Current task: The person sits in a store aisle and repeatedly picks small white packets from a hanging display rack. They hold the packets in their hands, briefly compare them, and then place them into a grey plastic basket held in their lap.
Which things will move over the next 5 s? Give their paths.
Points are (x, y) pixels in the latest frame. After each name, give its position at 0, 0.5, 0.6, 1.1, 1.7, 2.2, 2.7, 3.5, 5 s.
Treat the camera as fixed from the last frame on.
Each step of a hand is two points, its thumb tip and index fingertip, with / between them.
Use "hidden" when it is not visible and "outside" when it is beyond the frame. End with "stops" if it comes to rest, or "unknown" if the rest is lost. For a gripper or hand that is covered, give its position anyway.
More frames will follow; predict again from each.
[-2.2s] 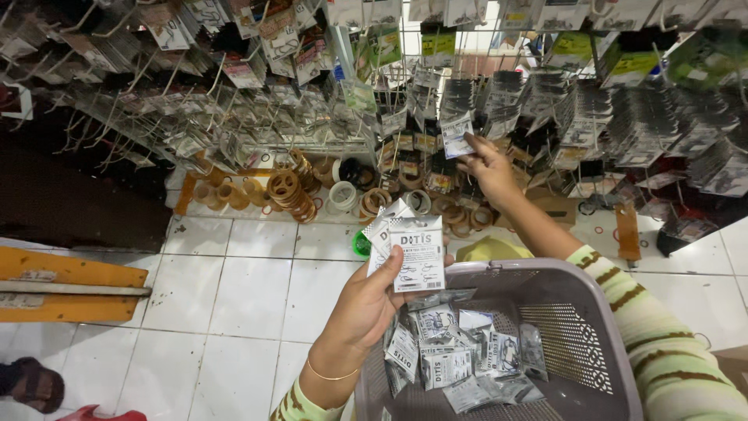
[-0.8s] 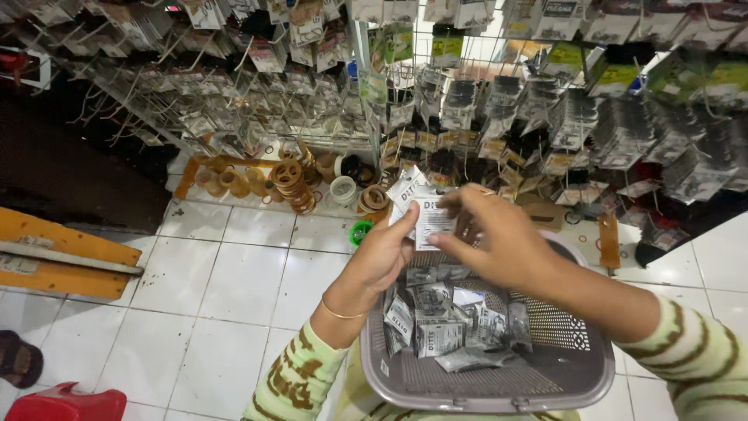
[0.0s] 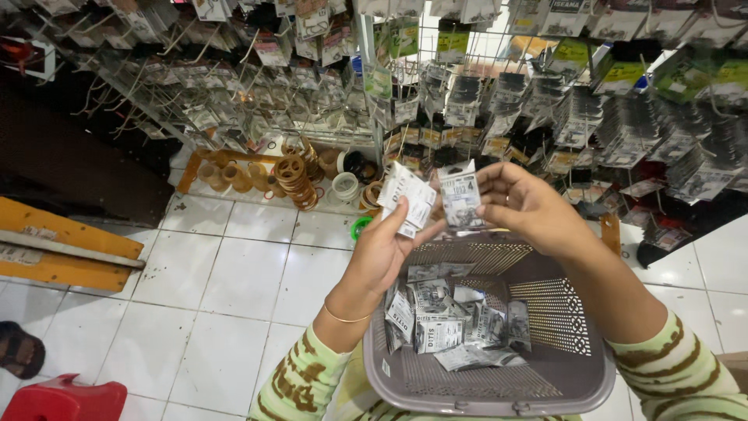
white size 4 fishhook packet: (460, 196) (467, 176) (466, 176) (503, 102) (467, 124) (462, 108) (462, 108) (462, 108) hidden
small white fishhook packet: (408, 194) (408, 192) (408, 194) (411, 193) (413, 185) (413, 186) (428, 201) (439, 192) (691, 198)
small white fishhook packet: (403, 219) (402, 219) (402, 221) (404, 217) (405, 209) (407, 211) (415, 223) (423, 208) (432, 195)
left hand: (403, 199)/(424, 193) (397, 201)/(417, 184) (399, 198)/(419, 185) (401, 193)/(423, 174) (401, 184)/(430, 177) (401, 185)/(427, 178) (422, 200)/(443, 198) (418, 196)/(437, 188) (415, 179)/(445, 169)
right hand: (483, 214)/(474, 182) (489, 197)/(487, 161) (487, 198)/(487, 158) (527, 126)/(523, 88) (474, 147)/(474, 126) (464, 152)/(473, 130) (457, 212)/(450, 186) (456, 222)/(448, 199) (700, 216)/(714, 194)

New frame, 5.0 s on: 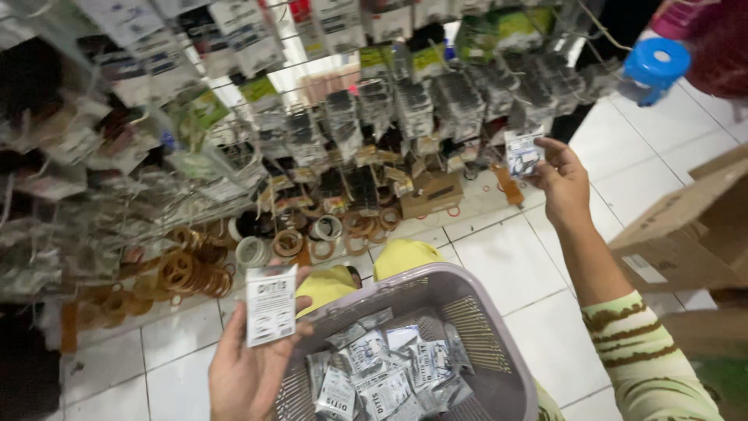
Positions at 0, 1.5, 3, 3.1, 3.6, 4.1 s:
small white fishhook packet: (525, 152) (576, 118) hidden hidden hidden hidden
small white fishhook packet: (271, 305) (280, 305) (323, 321) (321, 329) (386, 285) (335, 182)
left hand: (240, 303)/(275, 265) (249, 300)/(286, 267) (320, 345)/(289, 285) (321, 348)/(290, 288) (288, 343)/(300, 300) (290, 339)/(301, 298)
right hand: (539, 165)/(539, 142) (592, 133)/(590, 104) (370, 359)/(334, 326) (370, 354)/(334, 321) (408, 289)/(394, 264) (351, 184)/(339, 165)

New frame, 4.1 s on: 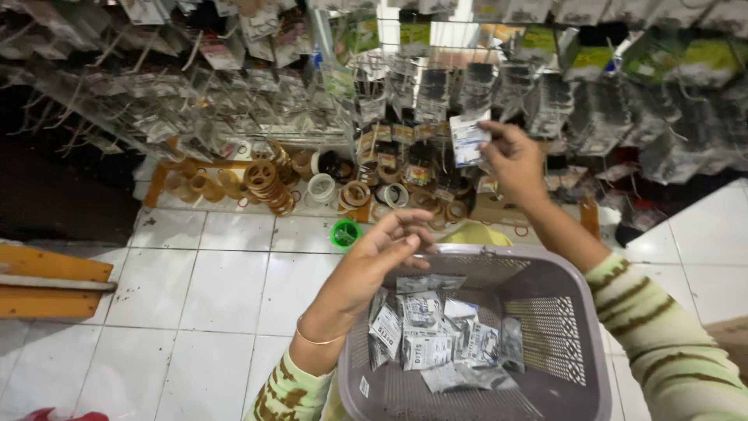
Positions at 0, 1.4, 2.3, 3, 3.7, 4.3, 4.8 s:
bunch of white fishhook packets: hidden hidden hidden (401, 310) (412, 339) (446, 274) (433, 250)
left hand: (415, 240)/(427, 214) (413, 226)/(436, 214) (405, 234)/(424, 222) (419, 255)/(436, 237) (393, 249)/(415, 236) (367, 213)/(413, 221) (375, 223)/(421, 219)
right hand: (484, 146)/(482, 124) (476, 302)/(457, 287) (406, 318)/(386, 289) (414, 340)/(387, 326) (427, 346)/(413, 333) (459, 287)/(448, 270) (451, 256)/(451, 249)

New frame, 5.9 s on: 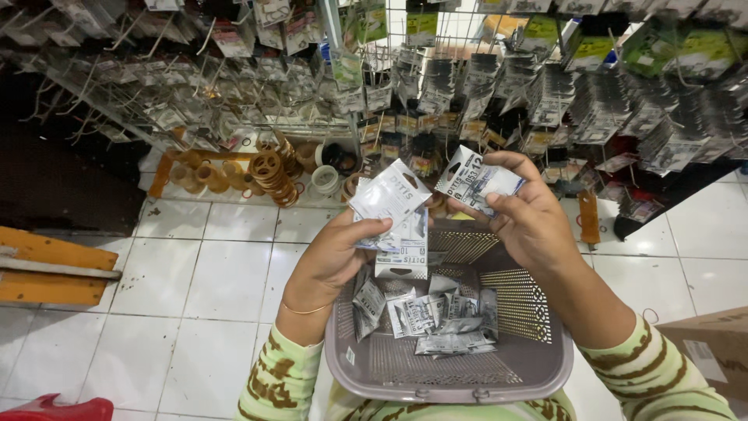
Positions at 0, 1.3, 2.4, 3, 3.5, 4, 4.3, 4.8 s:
bunch of white fishhook packets: (393, 220) (384, 225) (371, 211) (392, 215) (394, 222) stops
white size 12 fishhook packet: (478, 184) (463, 206) (472, 191) (474, 198) (472, 208) (467, 198) (472, 194) (463, 206)
left hand: (383, 225)/(393, 207) (373, 238)/(382, 216) (359, 222)/(365, 198) (389, 230)/(393, 203) (391, 236)/(399, 208) stops
right hand: (488, 200)/(489, 160) (466, 211)/(474, 175) (480, 196)/(486, 166) (483, 201)/(490, 169) (483, 214)/(486, 186) (488, 209)/(489, 181) (490, 203)/(496, 166) (481, 214)/(483, 175)

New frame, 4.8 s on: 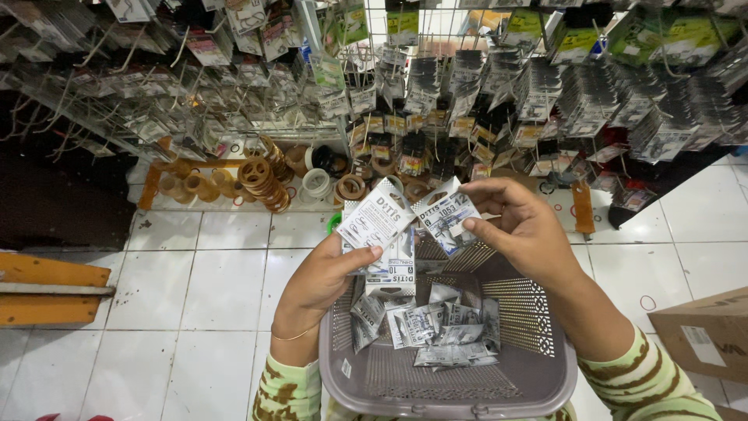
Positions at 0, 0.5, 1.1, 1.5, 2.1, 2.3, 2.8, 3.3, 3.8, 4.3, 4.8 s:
bunch of white fishhook packets: (381, 235) (381, 232) (376, 227) (371, 227) (381, 222) (383, 220) (384, 218) (385, 215) (389, 212) (388, 214) (382, 217)
white size 12 fishhook packet: (450, 216) (459, 211) (587, 187) (664, 203) (671, 188) (677, 181) (720, 175) outside outside outside outside
left hand: (378, 250)/(384, 220) (378, 245)/(384, 217) (371, 242)/(373, 220) (374, 241)/(376, 214) (381, 233)/(383, 209) (384, 230)/(380, 212) (387, 230)/(383, 204) (389, 225)/(383, 200) (394, 221)/(388, 195) (394, 222)/(387, 198) (384, 229)/(381, 211)
right hand: (469, 224)/(468, 184) (478, 213)/(480, 171) (602, 198)/(613, 173) (672, 212)/(693, 194) (681, 197)/(696, 180) (687, 188)/(704, 172) (732, 186)/outside outside outside outside (716, 158)/(743, 137)

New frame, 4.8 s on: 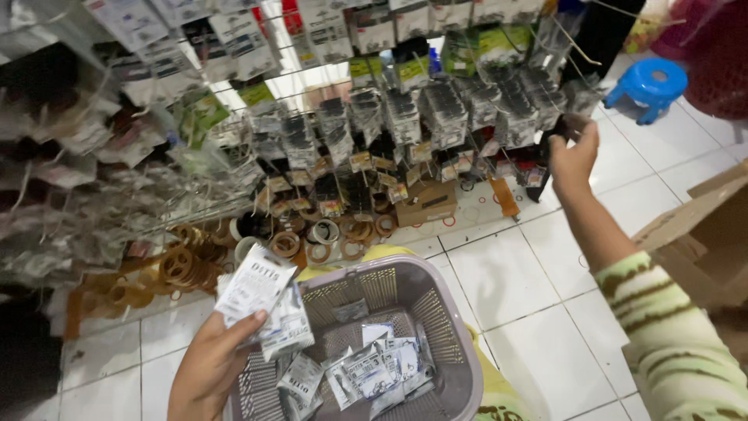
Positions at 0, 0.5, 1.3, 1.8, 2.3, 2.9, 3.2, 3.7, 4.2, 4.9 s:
bunch of white fishhook packets: (263, 299) (262, 301) (276, 314) (268, 328) (248, 321) (248, 312) (247, 307) (251, 302) (253, 303) (255, 318)
white size 8 fishhook packet: hidden hidden (269, 290) (307, 280) (308, 249) (327, 213) (398, 170) (467, 152) (458, 135) hidden
white size 5 fishhook packet: hidden hidden hidden hidden (231, 317) (233, 309) (232, 308) (234, 303) (235, 302) (242, 313)
left hand: (263, 314)/(265, 290) (267, 308)/(264, 280) (293, 327)/(282, 280) (273, 342)/(261, 272) (252, 330)/(239, 263) (253, 323)/(241, 259) (255, 322)/(239, 258) (252, 310)/(247, 253) (253, 312)/(249, 253) (265, 326)/(248, 269)
right hand: (557, 139)/(569, 117) (329, 270)/(312, 235) (276, 299)/(277, 260) (313, 281)/(304, 246) (333, 251)/(319, 201) (347, 219)/(347, 162) (415, 176)/(424, 140) (482, 154)/(481, 138) (469, 143)/(469, 123) (307, 314)/(287, 296)

